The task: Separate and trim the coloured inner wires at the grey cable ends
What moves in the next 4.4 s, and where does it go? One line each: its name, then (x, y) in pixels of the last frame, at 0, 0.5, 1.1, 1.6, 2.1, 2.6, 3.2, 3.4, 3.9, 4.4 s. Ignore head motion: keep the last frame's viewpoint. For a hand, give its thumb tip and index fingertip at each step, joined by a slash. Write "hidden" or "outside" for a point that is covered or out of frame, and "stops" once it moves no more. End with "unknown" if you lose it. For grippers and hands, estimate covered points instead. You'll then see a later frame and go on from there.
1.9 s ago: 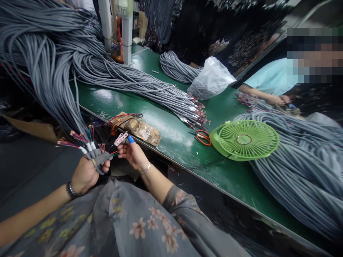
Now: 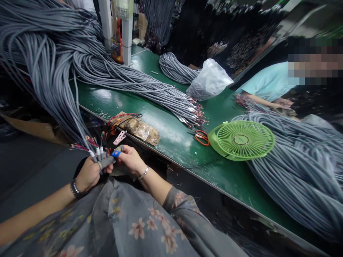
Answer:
bunch of grey cable ends with coloured wires: (98, 155) (90, 150) (96, 146) (93, 149) (91, 144) (93, 146) (98, 154) (93, 151) (94, 144) (92, 148)
left hand: (115, 161)/(110, 163) (112, 154)/(106, 156) (116, 151)/(111, 153) (114, 155)/(108, 156) (112, 147)/(107, 150) (113, 151)/(107, 153) (118, 160)/(111, 163) (114, 156)/(108, 157) (115, 150)/(110, 151) (114, 151)/(110, 154)
right hand: (106, 152)/(116, 155) (122, 136)/(120, 147) (122, 128)/(116, 138) (126, 127)/(119, 139) (123, 130)/(118, 141) (125, 127)/(117, 139) (107, 152)/(115, 154) (107, 152)/(116, 155) (123, 127)/(117, 139) (126, 125)/(118, 139)

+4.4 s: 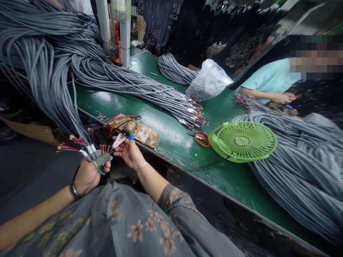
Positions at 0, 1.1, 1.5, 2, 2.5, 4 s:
bunch of grey cable ends with coloured wires: (90, 152) (90, 152) (93, 156) (111, 175) (63, 199) (88, 176)
left hand: (112, 154)/(108, 157) (111, 154)/(106, 157) (112, 158)/(111, 159) (121, 180)/(123, 180) (87, 187)/(97, 184) (104, 167)/(109, 170)
right hand: (125, 128)/(117, 141) (126, 131)/(117, 142) (121, 146)/(119, 152) (115, 172)/(114, 172) (128, 164)/(126, 161) (103, 186)/(98, 171)

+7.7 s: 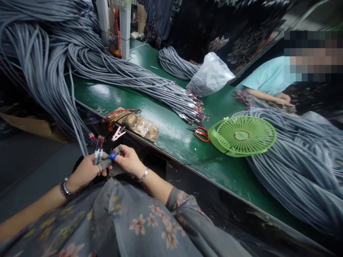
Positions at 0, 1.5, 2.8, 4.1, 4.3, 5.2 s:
bunch of grey cable ends with coloured wires: (99, 156) (94, 153) (97, 155) (92, 141) (94, 137) (90, 142)
left hand: (112, 164)/(109, 167) (113, 157)/(107, 164) (113, 161)/(107, 169) (108, 152)/(99, 156) (108, 150)/(101, 152) (111, 150)/(102, 157)
right hand: (101, 154)/(114, 155) (102, 152)/(111, 153) (104, 154)/(112, 155) (119, 126)/(118, 139) (120, 123)/(114, 135) (117, 126)/(116, 137)

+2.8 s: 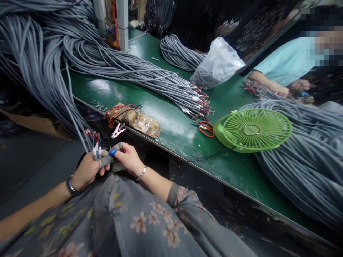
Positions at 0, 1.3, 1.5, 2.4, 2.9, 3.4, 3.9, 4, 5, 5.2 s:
bunch of grey cable ends with coloured wires: (97, 153) (91, 139) (93, 135) (89, 141) (90, 140) (91, 137) (92, 136) (91, 136) (89, 146) (88, 146)
left hand: (114, 159)/(108, 167) (108, 150)/(99, 154) (108, 147)/(101, 150) (110, 148)/(102, 155) (112, 148)/(103, 154) (111, 146)/(104, 150) (111, 146)/(104, 150) (111, 146)/(104, 150) (114, 150)/(105, 159) (113, 149)/(105, 156)
right hand: (104, 152)/(113, 153) (118, 123)/(118, 136) (120, 120)/(115, 132) (117, 123)/(116, 134) (116, 125)/(115, 133) (123, 120)/(110, 130) (120, 118)/(114, 129) (120, 118)/(114, 128) (122, 121)/(114, 132) (118, 126)/(117, 132)

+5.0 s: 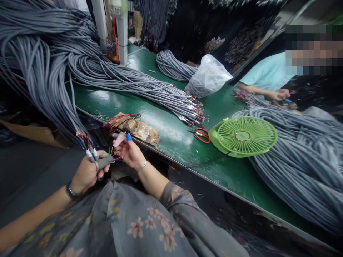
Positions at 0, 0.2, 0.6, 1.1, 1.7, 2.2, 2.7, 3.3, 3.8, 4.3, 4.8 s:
bunch of grey cable ends with coloured wires: (92, 155) (91, 155) (92, 151) (90, 156) (89, 153) (88, 156) (86, 153) (91, 151) (87, 155) (104, 161) (97, 159)
left hand: (116, 158)/(107, 167) (115, 158)/(107, 164) (116, 155)/(109, 161) (114, 157)/(107, 165) (113, 155)/(107, 161) (111, 158)/(106, 165) (107, 155)/(103, 161) (111, 156)/(106, 161) (109, 158)/(104, 165) (118, 170)/(111, 174) (120, 164)/(108, 168)
right hand: (123, 129)/(115, 140) (119, 134)/(118, 140) (120, 130)/(117, 139) (122, 130)/(115, 139) (122, 130)/(115, 140) (125, 129)/(116, 141) (124, 134)/(119, 144) (118, 131)/(116, 139) (121, 132)/(116, 145) (104, 163)/(112, 162) (109, 157)/(116, 158)

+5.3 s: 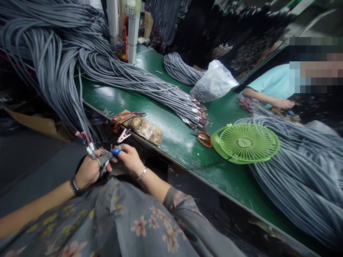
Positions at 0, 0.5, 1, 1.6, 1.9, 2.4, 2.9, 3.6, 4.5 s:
bunch of grey cable ends with coloured wires: (92, 151) (89, 150) (100, 153) (93, 150) (93, 150) (89, 147) (101, 138) (101, 139) (98, 141)
left hand: (116, 155)/(108, 162) (113, 150)/(106, 160) (119, 158)/(111, 166) (116, 153)/(109, 163) (116, 152)/(108, 162) (113, 150)/(108, 157) (119, 152)/(111, 157) (119, 152)/(112, 158) (120, 150)/(113, 155)
right hand: (108, 149)/(115, 153) (108, 149)/(115, 153) (104, 151)/(113, 152) (110, 145)/(117, 150) (111, 148)/(116, 151) (122, 140)/(121, 148) (127, 128)/(123, 139) (127, 125)/(120, 136) (124, 125)/(120, 136)

